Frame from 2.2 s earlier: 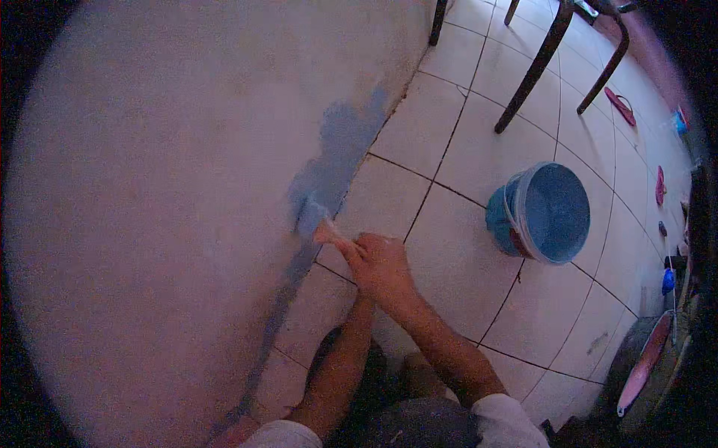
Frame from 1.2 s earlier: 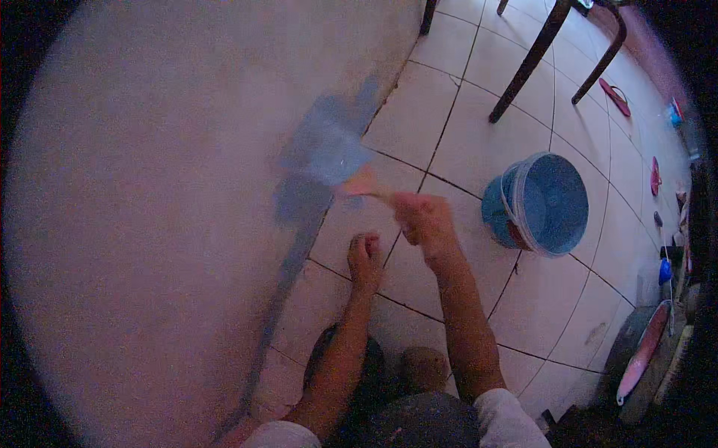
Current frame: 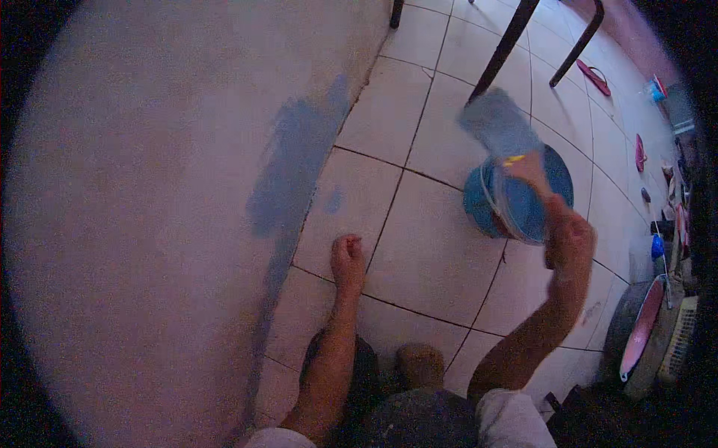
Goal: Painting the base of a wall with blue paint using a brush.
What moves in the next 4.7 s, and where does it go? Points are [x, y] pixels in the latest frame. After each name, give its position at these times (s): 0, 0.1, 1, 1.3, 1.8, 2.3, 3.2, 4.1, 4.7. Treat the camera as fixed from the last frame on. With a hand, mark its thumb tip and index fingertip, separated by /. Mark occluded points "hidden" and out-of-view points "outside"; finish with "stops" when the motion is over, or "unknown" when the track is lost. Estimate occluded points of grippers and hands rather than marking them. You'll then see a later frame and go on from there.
paintbrush with wooden handle: [516, 157] [556, 170] [553, 160] [424, 121] [456, 126] [378, 108] [360, 100] [345, 117] [360, 52]
left hand: [357, 244]/[355, 240] [360, 242]/[359, 238] [358, 254]/[356, 240] [373, 258]/[364, 239] [375, 265]/[363, 244] [363, 246]/[357, 241] [354, 246]/[352, 240] stops
right hand: [555, 194]/[547, 229] [582, 203]/[575, 232] [588, 194]/[582, 226] [469, 155]/[461, 178] [463, 144]/[457, 146] [397, 111]/[408, 118] [385, 105]/[396, 114] [365, 120]/[374, 128] [385, 68]/[383, 87]

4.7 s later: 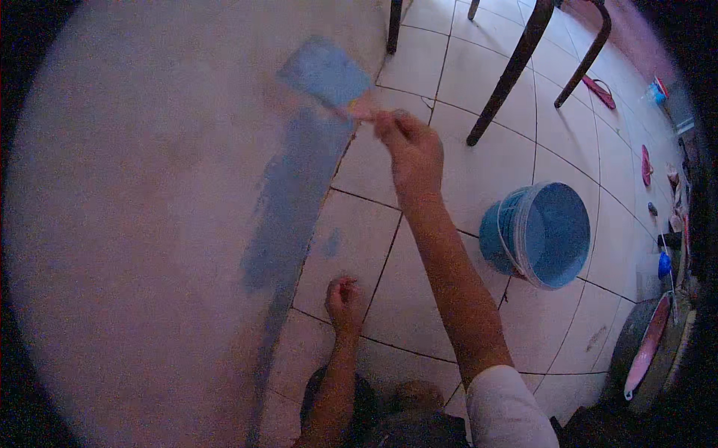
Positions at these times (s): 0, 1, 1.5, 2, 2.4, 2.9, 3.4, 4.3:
paintbrush with wooden handle: [348, 96] [376, 103] [370, 116] [367, 97] [354, 104] [372, 147] [327, 121] [341, 198]
right hand: [375, 116]/[375, 133] [394, 103]/[410, 113] [376, 116]/[398, 122] [383, 104]/[397, 119] [376, 101]/[399, 105] [381, 142]/[401, 153] [351, 128]/[361, 141] [357, 205]/[375, 207]

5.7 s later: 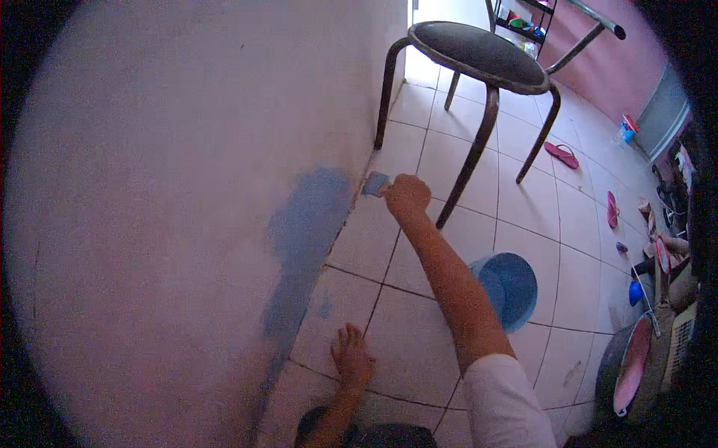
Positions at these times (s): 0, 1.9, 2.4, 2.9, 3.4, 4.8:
paintbrush with wooden handle: [383, 187] [363, 185] [404, 361] [526, 347] [535, 353] [557, 371]
left hand: [373, 356]/[355, 327] [364, 356]/[353, 329] [365, 347]/[350, 323] [351, 361]/[347, 346] [308, 385]/[309, 371] outside
right hand: [384, 189]/[399, 189] [378, 189]/[388, 196] [433, 368]/[423, 374] [527, 371]/[525, 370] [540, 377]/[536, 377] [558, 397]/[547, 397]

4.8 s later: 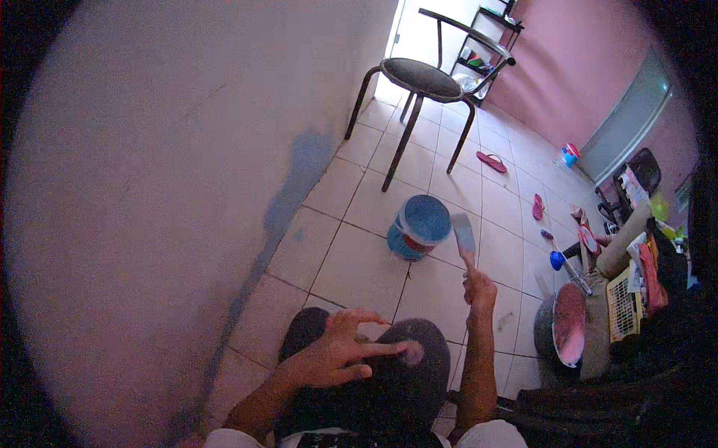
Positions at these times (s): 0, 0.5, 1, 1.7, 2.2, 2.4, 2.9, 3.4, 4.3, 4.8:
paintbrush with wooden handle: [467, 249] [444, 125] [416, 59] [451, 85] [531, 130] [494, 183] [455, 258] [455, 202] [402, 185] [412, 182]
metal chair with round black seat: [422, 80] [422, 80] [420, 73] [445, 86] [475, 96] stops
blue paint bucket: [420, 227] [420, 227] [420, 227] [420, 227] [420, 227] [420, 227] [419, 237] [441, 181] stops
left hand: [376, 375]/[399, 343] [354, 259]/[357, 246] [331, 144]/[331, 144] [350, 143]/[353, 145] [363, 145]/[350, 135] [357, 141]/[351, 131] [358, 177]/[359, 186] [364, 162]/[368, 177] [346, 166]/[349, 178] [349, 167]/[351, 178]
right hand: [474, 269]/[467, 275] [454, 141]/[449, 153] [412, 79]/[424, 66] [457, 109]/[454, 89] [522, 140]/[536, 141] [499, 190]/[499, 193] [451, 268]/[442, 259] [453, 210]/[445, 209] [409, 184]/[416, 186] [416, 182]/[427, 186]

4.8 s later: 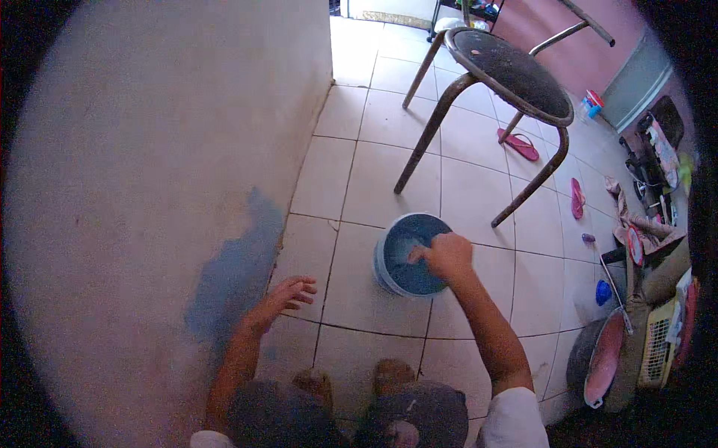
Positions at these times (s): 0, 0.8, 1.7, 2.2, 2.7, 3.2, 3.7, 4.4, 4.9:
paintbrush with wooden handle: [414, 253] [312, 261] [318, 226] [292, 230] [311, 225] [301, 234] [290, 237] [311, 221] [327, 226]
left hand: [302, 282]/[314, 284] [285, 280]/[297, 283] [280, 293]/[288, 293] [275, 300]/[284, 301] [272, 304]/[280, 304] [271, 304]/[279, 306] [274, 303]/[284, 305] [287, 296]/[296, 297] [278, 278]/[287, 278]
right hand: [421, 255]/[439, 256] [338, 270]/[344, 278] [332, 230]/[342, 231] [308, 233]/[319, 235] [325, 228]/[333, 229] [316, 247]/[320, 247] [312, 248]/[316, 244] [330, 235]/[333, 227] [340, 228]/[350, 228]

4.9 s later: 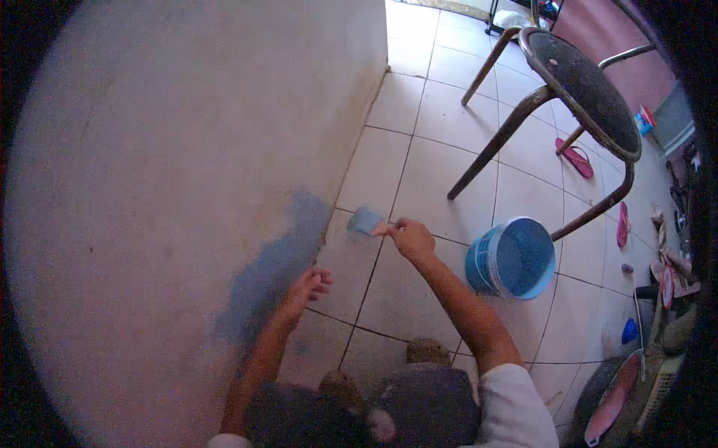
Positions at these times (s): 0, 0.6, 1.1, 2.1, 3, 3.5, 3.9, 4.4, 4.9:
paintbrush with wooden handle: [374, 226] [347, 202] [356, 205] [354, 199] [527, 260] [509, 254] [516, 243] [534, 227] [367, 218]
left hand: [317, 280]/[326, 278] [321, 320]/[328, 323] [344, 278]/[350, 281] [338, 277]/[345, 280] [344, 277]/[351, 280] [323, 278]/[331, 281] [346, 272]/[354, 276] [339, 265]/[348, 271] [331, 274]/[338, 281]
right hand: [388, 230]/[398, 231] [358, 202]/[368, 203] [369, 206]/[380, 206] [362, 196]/[374, 198] [541, 261]/[549, 267] [524, 255]/[528, 256] [516, 247]/[525, 248] [551, 238]/[554, 248] [385, 228]/[384, 238]

